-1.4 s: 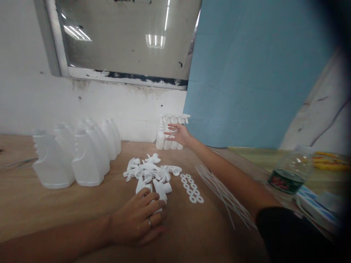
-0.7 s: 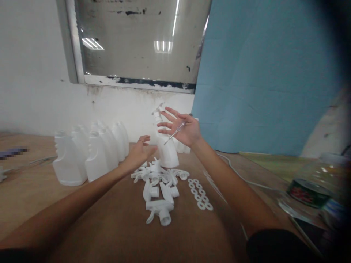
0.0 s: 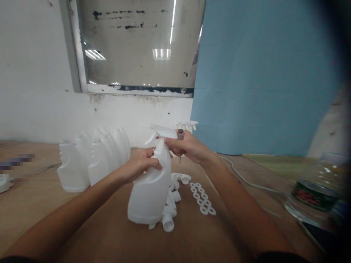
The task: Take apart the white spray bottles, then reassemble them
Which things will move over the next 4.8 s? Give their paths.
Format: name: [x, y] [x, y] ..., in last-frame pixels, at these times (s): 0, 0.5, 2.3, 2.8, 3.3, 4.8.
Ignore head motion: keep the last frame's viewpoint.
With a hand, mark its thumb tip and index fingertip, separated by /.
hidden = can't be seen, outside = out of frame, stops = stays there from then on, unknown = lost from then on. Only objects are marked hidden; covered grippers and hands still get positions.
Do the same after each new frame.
white plastic bottle: [150, 190] [144, 183] hidden hidden [64, 178] [64, 178]
white trigger spray head: [162, 133] [176, 124] [225, 158] [219, 164] [217, 156] [161, 227]
small metal screwdriver: [180, 142] [197, 129] [249, 180] hidden hidden [192, 207]
thin translucent dip tube: hidden hidden [279, 234] [266, 230] [273, 240] hidden
left hand: [162, 167]/[168, 157] [164, 177]/[165, 148] unknown
right hand: [163, 141]/[171, 146] [167, 132]/[171, 133] [226, 159]/[236, 168] [220, 164]/[227, 173] [217, 158]/[217, 160] [201, 184]/[191, 204]

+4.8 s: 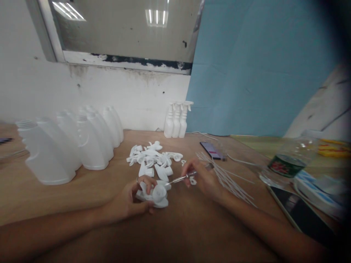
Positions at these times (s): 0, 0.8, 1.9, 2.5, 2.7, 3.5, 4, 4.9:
white trigger spray head: [155, 195] [155, 199] [157, 206] [159, 215] [158, 212] [157, 207] [158, 213] [158, 208]
small metal screwdriver: [184, 178] hidden [191, 199] [186, 195] [186, 194] [189, 198] [181, 195] [189, 200]
left hand: [154, 204]/[147, 194] [155, 208]/[143, 206] [157, 214]/[146, 210] [158, 224]/[148, 218] [157, 222]/[146, 216] [157, 216]/[147, 212] [157, 222]/[146, 217] [157, 216]/[147, 211]

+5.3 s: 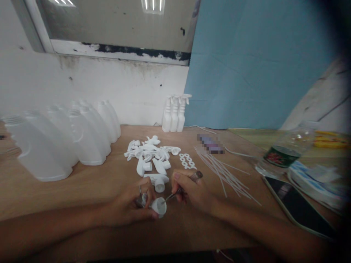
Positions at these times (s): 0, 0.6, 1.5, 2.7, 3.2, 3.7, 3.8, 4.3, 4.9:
white trigger spray head: [157, 207] [157, 214] [150, 186] [141, 181] [125, 167] [130, 165] [129, 164] [120, 163] [120, 163]
small metal screwdriver: [183, 188] [175, 188] [186, 183] hidden hidden hidden [205, 182] [200, 149] [173, 105]
left hand: [156, 216]/[146, 208] [154, 222]/[144, 207] [147, 184]/[139, 183] [142, 181]/[133, 183] [130, 178]/[130, 178] [134, 177]/[133, 172] [134, 180]/[134, 171] [134, 175]/[136, 169] [133, 171]/[135, 162]
right hand: [171, 173]/[175, 192] [170, 167]/[170, 186] [179, 174]/[168, 187] unknown

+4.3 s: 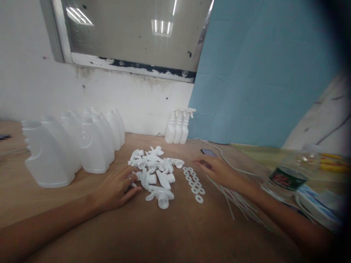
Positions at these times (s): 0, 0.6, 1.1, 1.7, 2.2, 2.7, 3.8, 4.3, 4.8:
white plastic bottle: [171, 131] [170, 131] [170, 141] [155, 155] [164, 152] [155, 155] [97, 196] [86, 170] [88, 159]
white trigger spray head: [174, 113] [175, 113] [165, 101] [162, 98] [181, 94] [180, 97] [252, 86] [218, 136] [213, 144]
small metal screwdriver: [206, 164] [179, 118] [182, 118] [192, 122] [199, 107] [187, 124] [235, 117] [233, 154] [226, 160]
thin translucent dip tube: hidden hidden hidden hidden hidden hidden [202, 143] [242, 182] [239, 188]
left hand: [138, 188]/[140, 181] [138, 183]/[140, 173] [148, 140]/[146, 134] [165, 136]/[161, 120] [171, 139]/[170, 125] [168, 150]/[165, 125] [88, 185]/[107, 155] [91, 162]/[70, 140] [95, 151]/[63, 127]
right hand: [197, 164]/[191, 163] [179, 107]/[175, 108] [183, 98]/[173, 98] [177, 105]/[174, 115] [172, 108]/[176, 112] [171, 110]/[173, 117] [249, 91]/[237, 93] [225, 136]/[221, 141] [215, 145]/[221, 152]

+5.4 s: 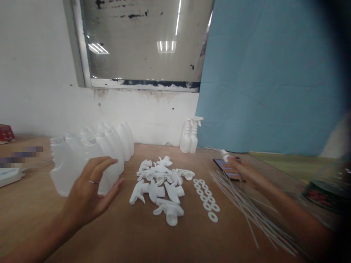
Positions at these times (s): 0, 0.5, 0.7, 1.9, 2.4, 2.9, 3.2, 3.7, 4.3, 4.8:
white trigger spray head: [225, 155] [207, 154] [180, 189] [158, 215] [157, 215] [156, 223] [152, 227] [152, 214] [157, 214] [158, 216]
small metal screwdriver: [240, 167] [227, 162] [203, 207] [203, 230] [205, 250] [201, 241] [198, 237] [190, 241] [217, 221] [214, 243]
left hand: [119, 179]/[117, 160] [176, 254]/[172, 252] [160, 215]/[170, 217] [159, 198]/[164, 209] [161, 202]/[164, 202] [163, 209]/[167, 205] [160, 209]/[166, 209] [155, 199]/[162, 216] [158, 202]/[163, 207] [160, 206]/[163, 207]
right hand: [226, 158]/[227, 161] [213, 156]/[214, 165] [190, 200]/[185, 191] [191, 226]/[183, 229] [195, 243]/[193, 251] unknown

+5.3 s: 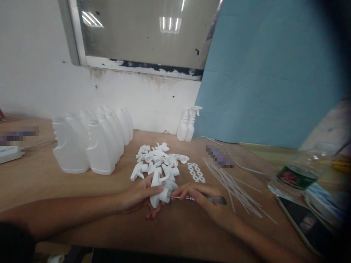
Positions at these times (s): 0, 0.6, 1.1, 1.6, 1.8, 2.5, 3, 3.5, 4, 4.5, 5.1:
white spray bottle with trigger: [183, 127] [183, 127] [183, 127] [183, 127] [183, 127] [183, 127] [183, 126] [187, 126] [171, 131] [174, 134] [175, 134]
white trigger spray head: [159, 191] [159, 188] [156, 200] [156, 200] [154, 198] [153, 188] [151, 190] stops
small metal screwdriver: [199, 199] [186, 187] [247, 199] [241, 203] [242, 203] [203, 123] [196, 115] [211, 114] [209, 119] [205, 115] [197, 113]
white ring washer: hidden [170, 189] [214, 194] [210, 192] stops
left hand: [163, 185]/[165, 183] [162, 178]/[161, 182] [163, 209]/[161, 202] [161, 209]/[162, 195] [157, 206]/[164, 185] [154, 190]/[160, 177] [160, 168]/[161, 159] [181, 113]/[172, 111] [179, 114]/[178, 105] [185, 120]/[187, 112] [190, 129]/[181, 119]
right hand: [188, 188]/[181, 201] [185, 174]/[187, 184] [235, 181]/[229, 196] [225, 186]/[223, 200] [223, 186]/[221, 200] [202, 118]/[197, 117] [198, 109]/[195, 108] [212, 91]/[196, 88] [209, 89]/[187, 90] [190, 105]/[197, 112] [179, 105]/[188, 110]

